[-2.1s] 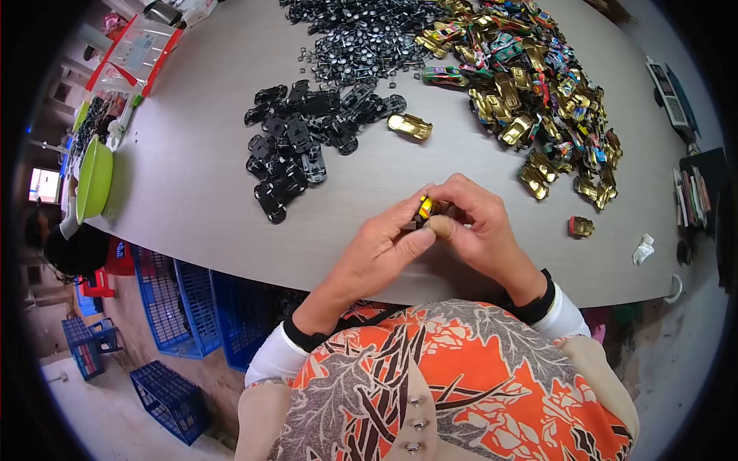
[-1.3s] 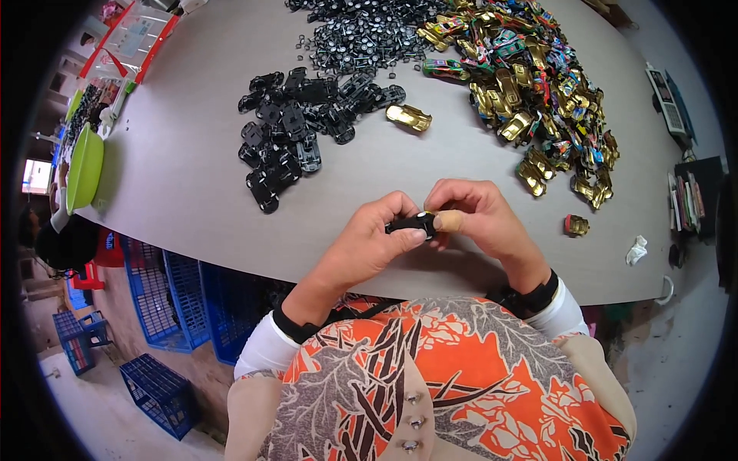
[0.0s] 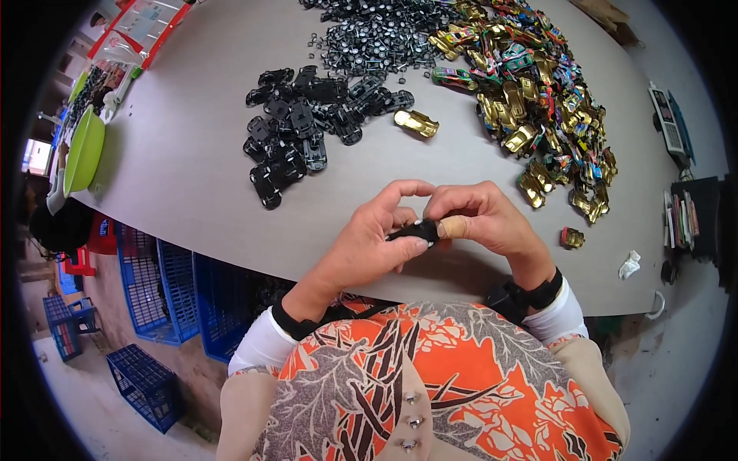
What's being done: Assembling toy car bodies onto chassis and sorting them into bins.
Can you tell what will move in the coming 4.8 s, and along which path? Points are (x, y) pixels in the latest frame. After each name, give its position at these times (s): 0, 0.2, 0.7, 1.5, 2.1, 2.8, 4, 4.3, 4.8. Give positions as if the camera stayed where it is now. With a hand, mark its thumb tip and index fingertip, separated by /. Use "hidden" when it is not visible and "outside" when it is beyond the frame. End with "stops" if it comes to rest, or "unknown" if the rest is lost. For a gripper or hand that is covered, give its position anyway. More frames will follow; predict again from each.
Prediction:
yellow toy car with black chassis: (414, 233) (408, 240) (308, 276) hidden hidden hidden hidden hidden hidden
blue and red car body with gold inside: (416, 123) (416, 123) (416, 123) (416, 123) (416, 181) (415, 180) (429, 197) (427, 198) (414, 203)
black toy car chassis: hidden hidden hidden hidden (376, 180) (359, 192) (392, 197) (397, 200) (403, 203)
left hand: (426, 245)/(428, 193) (417, 249)/(425, 198) (317, 282)/(315, 255) (296, 117)/(313, 108) (376, 180)/(374, 159) (359, 185)/(371, 167) (382, 195)/(391, 167) (390, 201)/(396, 169) (404, 216)/(407, 179)
right hand: (441, 229)/(434, 227) (424, 237)/(423, 237) (416, 174)/(420, 157) (455, 149)/(454, 140) (444, 186)/(429, 175) (433, 173)/(427, 165) (430, 212)/(433, 164) (427, 215)/(433, 168) (422, 222)/(414, 191)

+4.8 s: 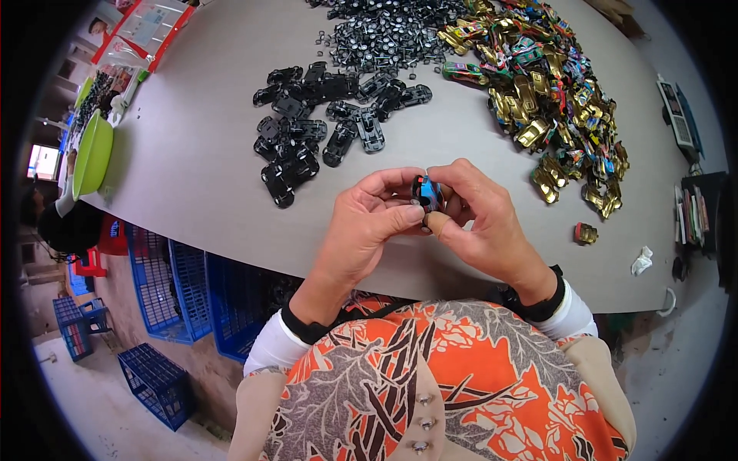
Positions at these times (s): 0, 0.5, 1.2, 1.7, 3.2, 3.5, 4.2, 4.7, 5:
blue and red car body with gold inside: (429, 196) (433, 201) (437, 207) (435, 210) (427, 216) hidden hidden hidden hidden
black toy car chassis: (417, 196) (425, 204) (429, 212) (423, 217) (424, 214) (420, 228) (407, 203) (403, 189) (425, 219)
left hand: (419, 209)/(421, 172) (424, 212)/(434, 182) (429, 219)/(431, 190) (435, 236)/(444, 204) (432, 218)/(430, 207) (430, 233)/(427, 230) (412, 200)/(404, 184) (412, 192)/(419, 179) (428, 233)/(427, 183)
right hand: (437, 215)/(429, 183) (431, 217)/(440, 198) (442, 220)/(443, 207) (443, 213)/(447, 204) (458, 211)/(452, 193) (439, 229)/(438, 224) (425, 223)/(428, 212) (448, 190)/(446, 188) (432, 207)/(426, 204)

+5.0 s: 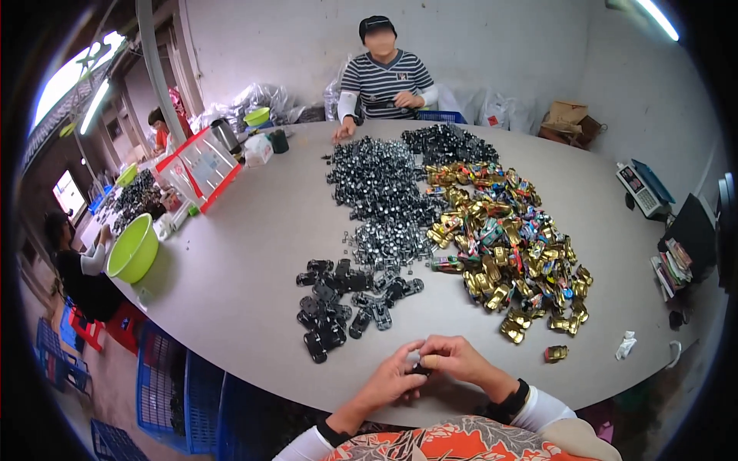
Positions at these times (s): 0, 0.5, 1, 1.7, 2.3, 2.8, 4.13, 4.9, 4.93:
black toy car chassis: (420, 368) (414, 367) (415, 372) (419, 364) (384, 401) (378, 399) (404, 402) (432, 420) (434, 420)
left hand: (423, 376)/(421, 343) (421, 376)/(420, 342) (421, 380)/(421, 345) (421, 379)/(425, 340) (389, 411)/(388, 375) (385, 404)/(384, 375) (407, 411)/(418, 372) (441, 419)/(445, 404) (442, 419)/(445, 404)
right hand: (424, 358)/(420, 357) (424, 367)/(418, 364) (425, 368)/(419, 368) (429, 366)/(425, 364) (421, 373)/(419, 374) (503, 246)/(504, 232) (419, 397)/(413, 397) (476, 402)/(473, 401) (477, 403)/(475, 402)

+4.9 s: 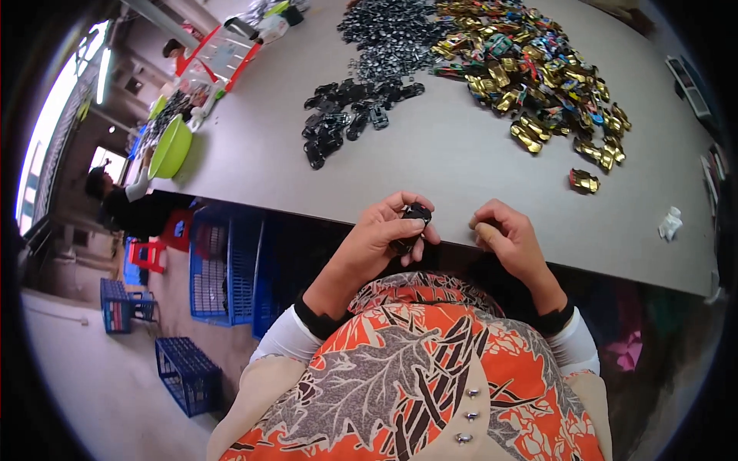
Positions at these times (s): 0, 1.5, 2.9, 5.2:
black toy car chassis: (412, 225) (273, 308) hidden hidden
lime green plastic basin: (170, 149) (170, 149) (170, 149) (186, 139)
red plastic stool: hidden (370, 306) (422, 444) hidden
left hand: (419, 222)/(429, 208) (264, 292)/(268, 293) (429, 437)/(428, 434) (232, 428)/(237, 428)
right hand: (478, 226)/(475, 223) (523, 242)/(514, 229) (418, 234)/(397, 221) (204, 156)/(205, 148)

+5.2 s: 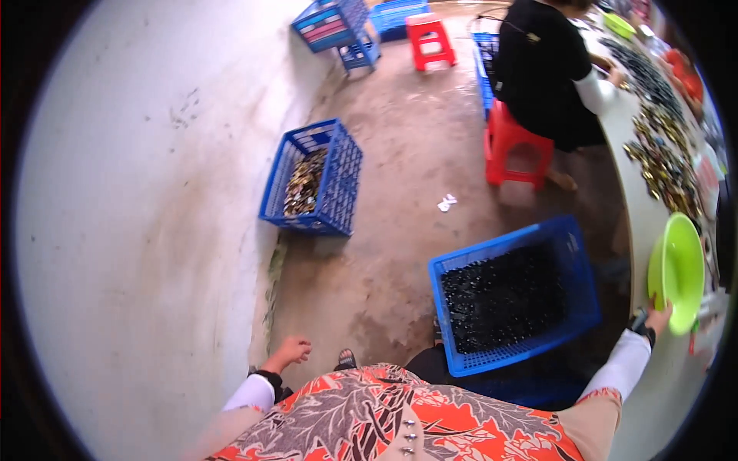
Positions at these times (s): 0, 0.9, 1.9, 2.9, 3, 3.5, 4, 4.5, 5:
lime green plastic basin: (678, 274) (354, 236) (267, 213) (283, 207) (288, 220) (283, 238) (287, 245) (289, 230) (292, 205)
blue crate of car bodies: (311, 179) (311, 179) (311, 179) (294, 197) (277, 198) (264, 208) (259, 213) (277, 212) (300, 208)
bunch of gold and colorful car bodies: hidden hidden hidden hidden hidden (306, 238) (308, 240) (311, 223) (312, 209)
left hand: (305, 351)/(307, 350) (309, 312)/(313, 313) (284, 244)/(277, 251) (307, 215)/(298, 230) (308, 235)/(300, 247) (306, 256)/(299, 265) (309, 265)/(303, 272) (312, 251)/(311, 252) (314, 231)/(314, 233)
right hand: (652, 296)/(658, 291) (406, 272)/(407, 266) (344, 162)/(347, 161) (319, 142)/(317, 141) (310, 146)/(308, 145) (298, 151)/(296, 150) (292, 154)/(290, 154) (305, 144)/(304, 144) (322, 139)/(322, 140)

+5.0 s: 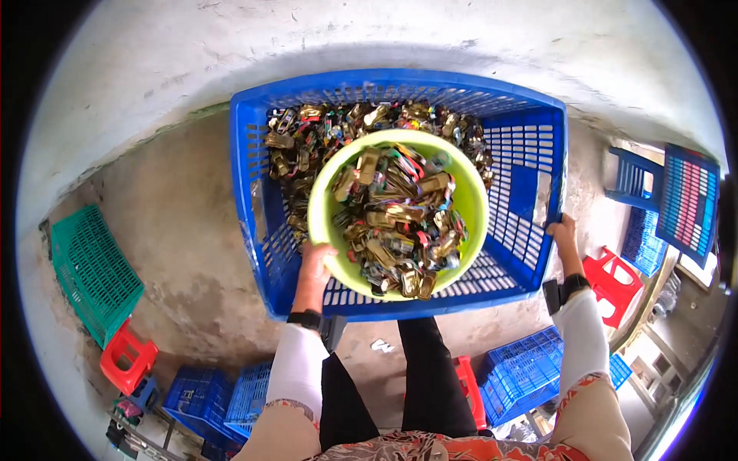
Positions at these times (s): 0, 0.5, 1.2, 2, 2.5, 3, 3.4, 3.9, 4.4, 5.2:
lime green plastic basin: (398, 214) (366, 239) outside outside outside outside outside outside outside outside
bunch of gold and colorful car bodies: (395, 219) (364, 242) outside outside outside outside outside outside outside outside
left hand: (335, 248)/(337, 232) (327, 266)/(322, 255) (322, 410)/(313, 391) outside outside outside outside outside outside outside
right hand: (551, 230)/(550, 224) (507, 275)/(509, 258) (484, 291)/(452, 254) outside/(496, 449) unknown

